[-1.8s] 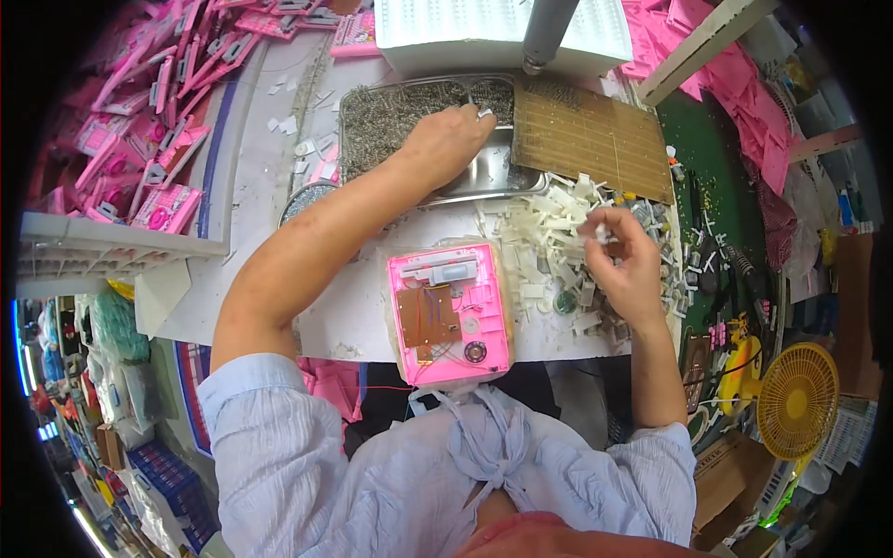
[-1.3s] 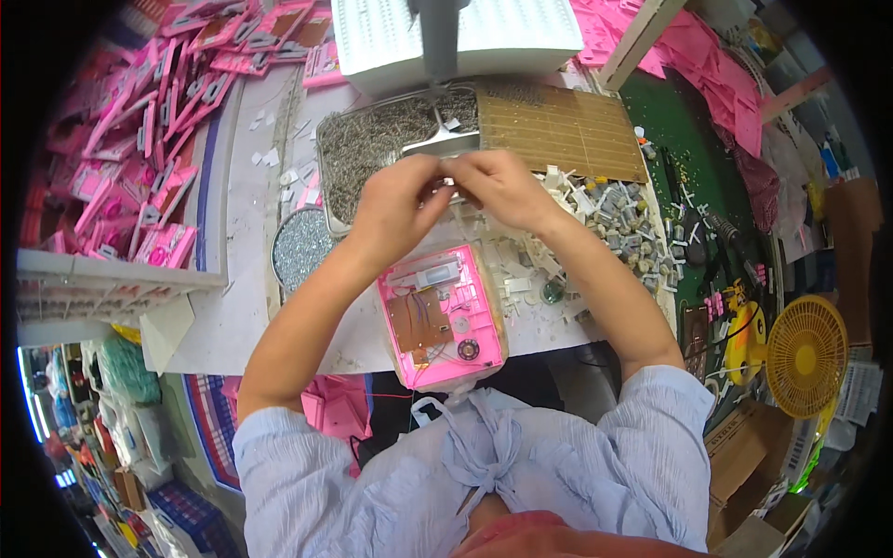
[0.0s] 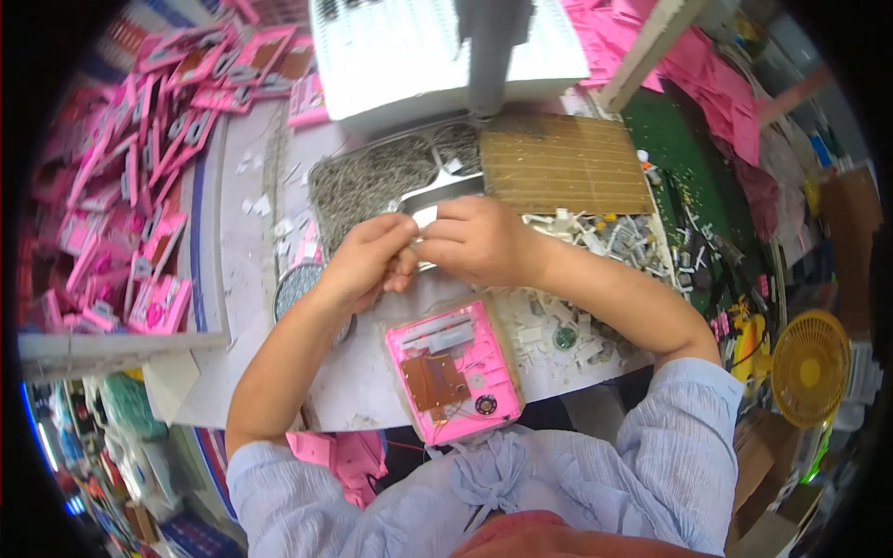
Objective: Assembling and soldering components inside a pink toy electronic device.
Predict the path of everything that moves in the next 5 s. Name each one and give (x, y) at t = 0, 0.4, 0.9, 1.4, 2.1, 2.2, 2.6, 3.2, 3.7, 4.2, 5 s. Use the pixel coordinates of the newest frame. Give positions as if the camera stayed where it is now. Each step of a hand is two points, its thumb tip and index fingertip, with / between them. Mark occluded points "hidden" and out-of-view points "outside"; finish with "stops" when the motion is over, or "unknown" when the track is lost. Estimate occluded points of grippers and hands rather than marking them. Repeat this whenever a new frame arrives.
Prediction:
white plastic latch piece: hidden hidden hidden (473, 410) (554, 398) (576, 377) (574, 358) (494, 375) (482, 377) (477, 380) (489, 376)
left hand: (414, 220)/(425, 235) (397, 230)/(398, 258) (372, 282)/(352, 295) (431, 393)/(441, 409) (455, 382)/(454, 368) (462, 362)/(456, 347) (481, 354)/(478, 349) (444, 393)/(444, 385) (456, 395)/(455, 387) (458, 398)/(457, 389) (465, 409)/(476, 385)
right hand: (440, 257)/(430, 253) (418, 247)/(412, 239) (448, 262)/(434, 251) (488, 418)/(469, 404) (553, 405)/(540, 377) (580, 385)/(561, 362) (576, 372)/(564, 339) (515, 378)/(505, 361) (506, 377)/(497, 364) (499, 380)/(489, 368) (606, 319)/(610, 306)

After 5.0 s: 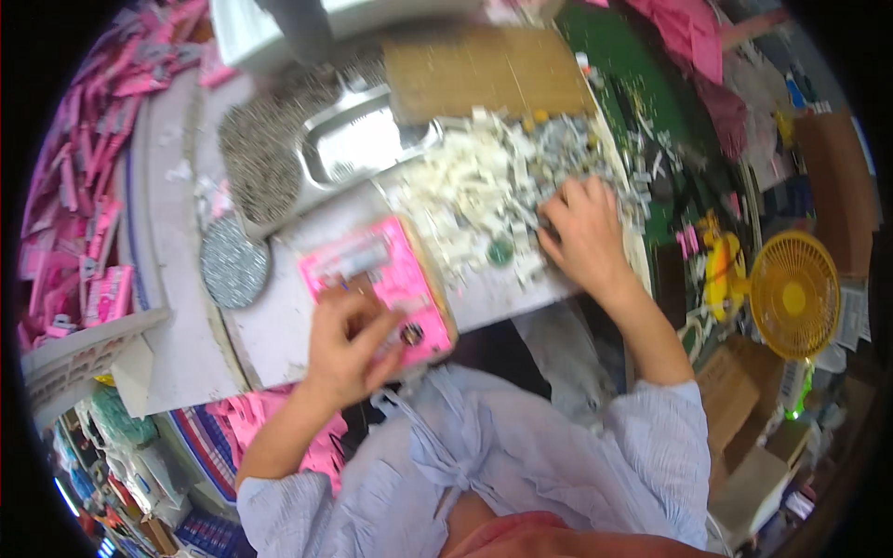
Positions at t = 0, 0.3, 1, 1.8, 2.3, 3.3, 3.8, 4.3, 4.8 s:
small grey motor: hidden hidden (537, 290) (539, 269) (543, 274) (526, 267) (538, 262) (531, 238) (506, 243)
left hand: (392, 345)/(396, 316) (470, 277)/(466, 242) (480, 198)/(475, 191) (437, 47)/(422, 45) (440, 47)/(427, 44) (424, 29)/(412, 37) (437, 43)/(436, 47) (371, 282)/(381, 276) (389, 355)/(388, 343)
right hand: (546, 228)/(549, 213) (519, 250)/(525, 224) (539, 318)/(512, 262) (541, 302)/(526, 248) (539, 304)/(531, 247) (522, 299)/(514, 242) (537, 291)/(528, 239) (540, 260)/(531, 227) (514, 249)/(493, 226)

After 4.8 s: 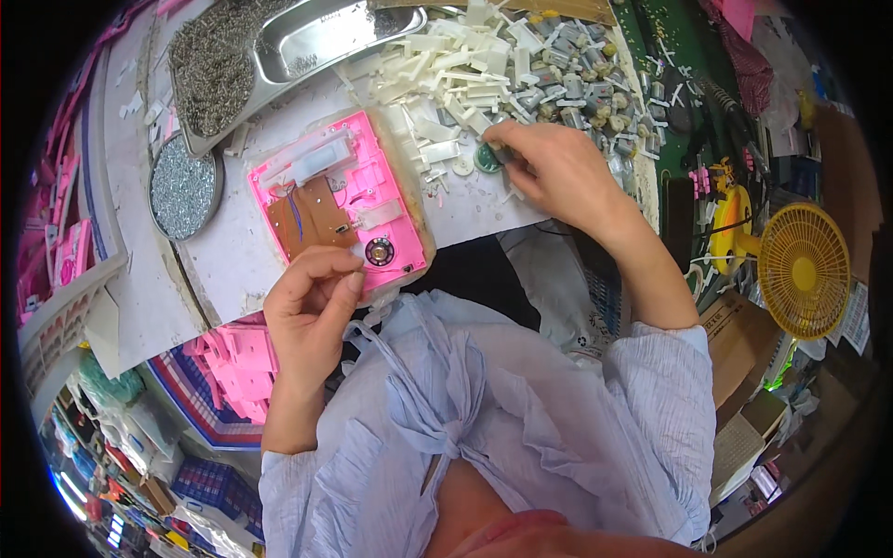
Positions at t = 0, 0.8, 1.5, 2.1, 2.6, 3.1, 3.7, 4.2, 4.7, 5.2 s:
small grey motor: (501, 151) (398, 234) (390, 257) (385, 238) (370, 178) (365, 177) hidden hidden hidden (359, 177)
thin yellow wire: hidden (303, 207) (303, 207) (303, 207) (307, 208) (306, 205) (331, 214) (344, 197) hidden hidden
thin blue wire: (296, 215) (296, 215) (296, 215) (296, 215) (300, 221) (306, 206) (334, 223) (334, 194) hidden hidden
left hand: (355, 280)/(353, 265) (392, 266)/(375, 240) (376, 270)/(363, 253) (354, 275)/(338, 263) (305, 211)/(300, 191) (313, 243)/(305, 223) (298, 253)/(260, 217) (309, 202)/(299, 188) (345, 197)/(342, 178) (345, 188)/(345, 175)
right hand: (510, 159)/(486, 129) (409, 262)/(385, 202) (403, 274)/(385, 237) (407, 249)/(395, 222) (387, 189)/(378, 158) (391, 184)/(377, 155) (335, 195)/(312, 188) (345, 187)/(331, 181) (373, 180)/(369, 163) (379, 186)/(382, 169)

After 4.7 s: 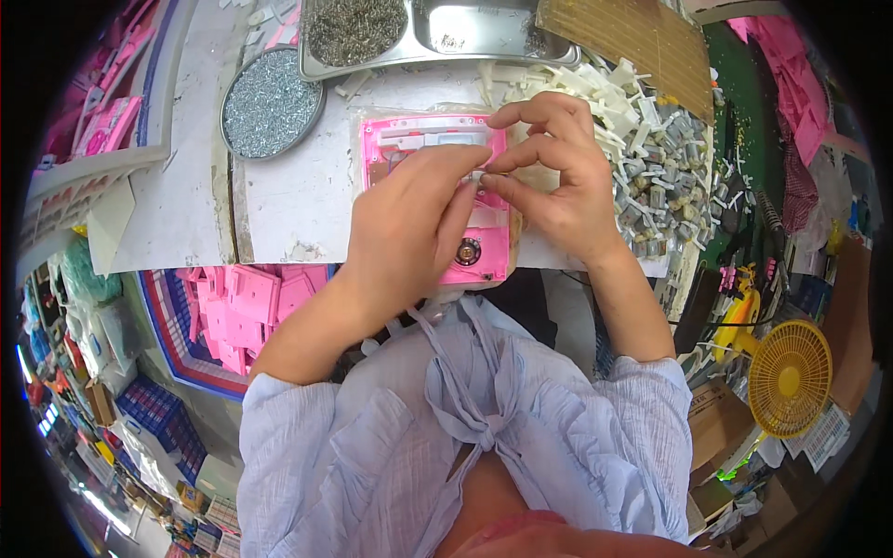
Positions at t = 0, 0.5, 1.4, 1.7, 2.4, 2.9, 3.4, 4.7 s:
black soldering iron: hidden hidden (735, 298) (582, 265) (576, 258) (586, 260) (584, 252) (594, 249)
right hand: (490, 184)/(499, 168) (493, 191)/(506, 178) (749, 315)/(743, 308) (567, 272)/(584, 248) (560, 264)/(574, 240) (568, 267)/(585, 242) (565, 260)/(583, 232) (574, 256)/(595, 228)

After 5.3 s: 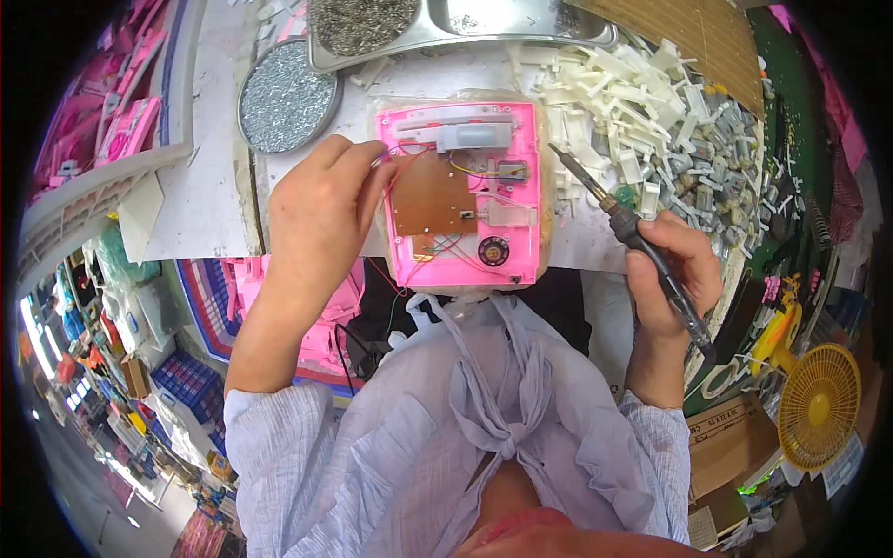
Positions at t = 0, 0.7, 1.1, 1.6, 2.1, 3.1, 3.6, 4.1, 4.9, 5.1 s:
black soldering iron: (638, 246) (623, 234) (436, 157) (500, 133) (544, 120) (519, 124) (624, 192) (565, 247) stops
thin blue wire: (389, 153) hidden hidden hidden (462, 140) (472, 161) (476, 171) (468, 164) (452, 168) (448, 169)
thin red wire: (409, 159) hidden hidden hidden hidden (456, 141) (458, 147) stops
left hand: (385, 168)/(380, 142) (413, 199)/(446, 176) (411, 181)/(410, 159) (448, 158)/(450, 127) (448, 150)/(446, 135) (448, 153)/(455, 144) (457, 166)/(450, 162) stops
right hand: (621, 253)/(646, 221) (599, 240)/(624, 203) (432, 174)/(395, 116) (462, 144)/(451, 77) (483, 142)/(490, 52) (470, 145)/(466, 70) (578, 200)/(611, 154) (535, 246)/(549, 217) (545, 235)/(543, 225) (544, 235)/(546, 217)

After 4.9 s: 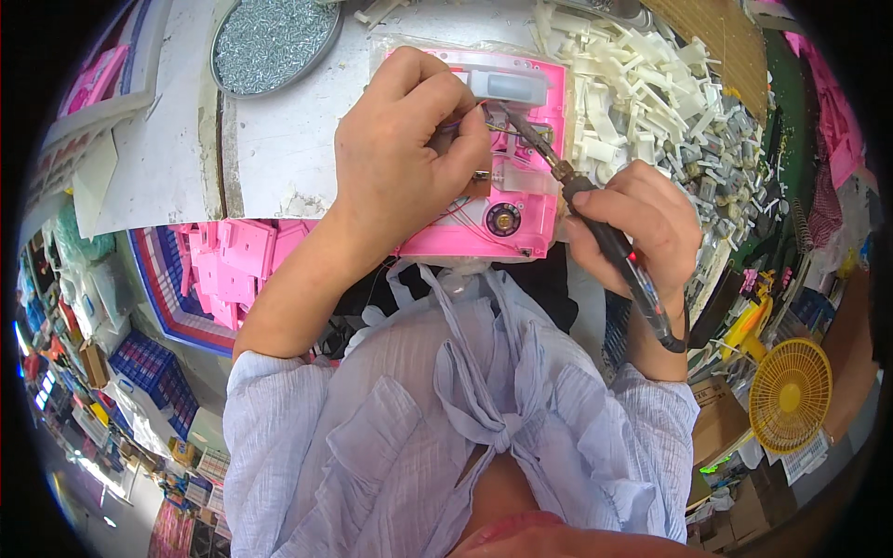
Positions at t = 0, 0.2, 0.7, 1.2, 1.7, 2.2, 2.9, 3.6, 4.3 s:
black soldering iron: (597, 219) (595, 214) (599, 214) (588, 206) (590, 203) (595, 201) (608, 219) (623, 223) (672, 217)
thin blue wire: (468, 122) (463, 123) (451, 124) (490, 124) (491, 124) (492, 124) (494, 126) (498, 127) hidden
left hand: (470, 113)/(464, 113) (471, 117)/(464, 112) (471, 116)/(461, 109) (474, 113)/(462, 110) (474, 113)/(461, 110) (474, 113)/(462, 110) (470, 113)/(459, 111) (467, 112)/(461, 111) (517, 174)/(525, 161)
right hand: (566, 207)/(577, 196) (566, 207)/(583, 187) (570, 213)/(590, 185) (561, 196)/(572, 181) (561, 191)/(572, 175) (567, 191)/(577, 172) (582, 212)/(602, 189) (595, 215)/(619, 187) (624, 225)/(662, 189)

